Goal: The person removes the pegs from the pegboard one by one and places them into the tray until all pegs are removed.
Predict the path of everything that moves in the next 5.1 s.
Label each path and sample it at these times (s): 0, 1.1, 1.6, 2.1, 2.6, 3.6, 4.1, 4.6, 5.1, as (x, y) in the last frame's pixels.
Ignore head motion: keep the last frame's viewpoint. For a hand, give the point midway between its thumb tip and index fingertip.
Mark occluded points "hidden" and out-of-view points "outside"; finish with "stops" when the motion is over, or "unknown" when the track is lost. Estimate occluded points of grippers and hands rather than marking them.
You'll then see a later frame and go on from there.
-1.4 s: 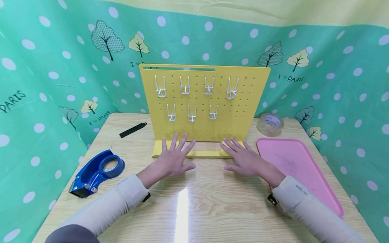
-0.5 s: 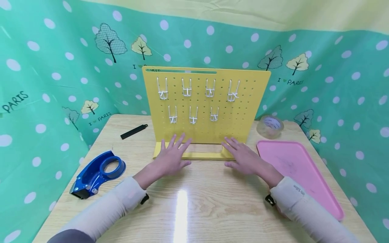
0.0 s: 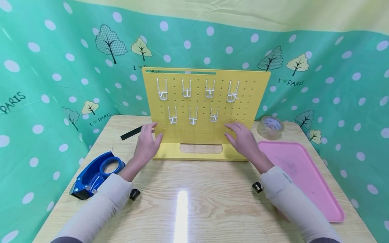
white wire pegboard hook: (214, 116) (213, 116) (214, 116) (219, 118) (244, 129) (266, 149) stops
left hand: (157, 128) (151, 104) stops
right hand: (222, 130) (212, 116) (212, 116) (218, 119) (244, 130) (268, 150) (268, 151) (274, 135) (249, 124)

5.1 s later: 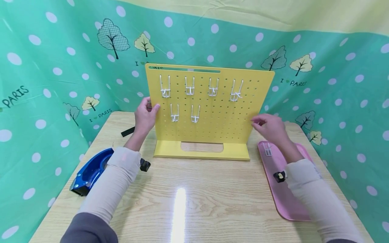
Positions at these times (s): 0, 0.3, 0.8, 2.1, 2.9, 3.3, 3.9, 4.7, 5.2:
white wire pegboard hook: (195, 115) (195, 115) (195, 115) (195, 115) (198, 116) (213, 117) (241, 122) (271, 129) (281, 141)
right hand: (251, 123) (231, 123) (205, 119) (192, 116) (196, 117) (211, 118) (239, 123) (272, 131) (282, 142)

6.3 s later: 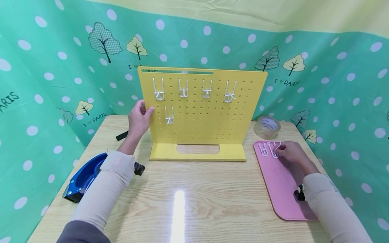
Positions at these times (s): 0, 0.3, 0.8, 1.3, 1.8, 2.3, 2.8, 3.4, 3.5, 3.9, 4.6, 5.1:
right hand: (275, 152) (276, 152) (283, 137) (263, 128) (232, 125) (202, 124) (177, 121) (167, 119) stops

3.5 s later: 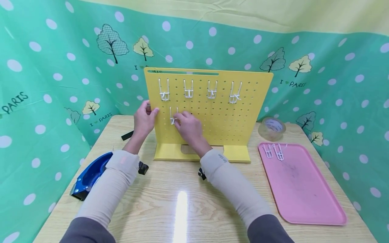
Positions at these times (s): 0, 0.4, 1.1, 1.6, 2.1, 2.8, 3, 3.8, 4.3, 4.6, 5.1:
white wire pegboard hook: (174, 117) (173, 117) (173, 118) (174, 119) (187, 124) (218, 127) (229, 129) (283, 132) (294, 141) (292, 149) (289, 152)
right hand: (171, 118) (170, 118) (170, 120) (171, 120) (184, 124) (217, 128) (228, 131) (283, 133) (294, 143) (293, 151) (290, 154)

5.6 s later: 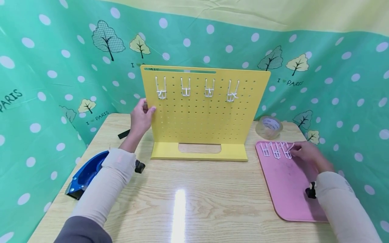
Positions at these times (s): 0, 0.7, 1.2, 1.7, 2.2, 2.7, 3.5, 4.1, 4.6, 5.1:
white wire pegboard hook: (232, 93) (232, 93) (232, 93) (232, 93) (232, 93) (232, 93) (242, 97) (272, 112) (295, 128) (301, 146)
right hand: (290, 152) (289, 116) (259, 100) (236, 95) (231, 93) (232, 93) (242, 97) (272, 113) (295, 129) (300, 147)

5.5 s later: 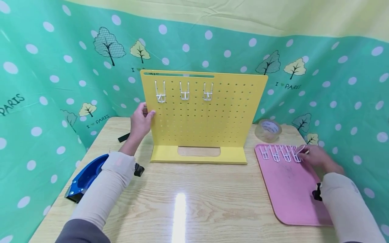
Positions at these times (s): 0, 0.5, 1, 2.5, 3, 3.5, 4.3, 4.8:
right hand: (297, 156) (297, 157) (304, 145) (229, 100) (211, 93) (205, 92) (206, 91) (210, 93)

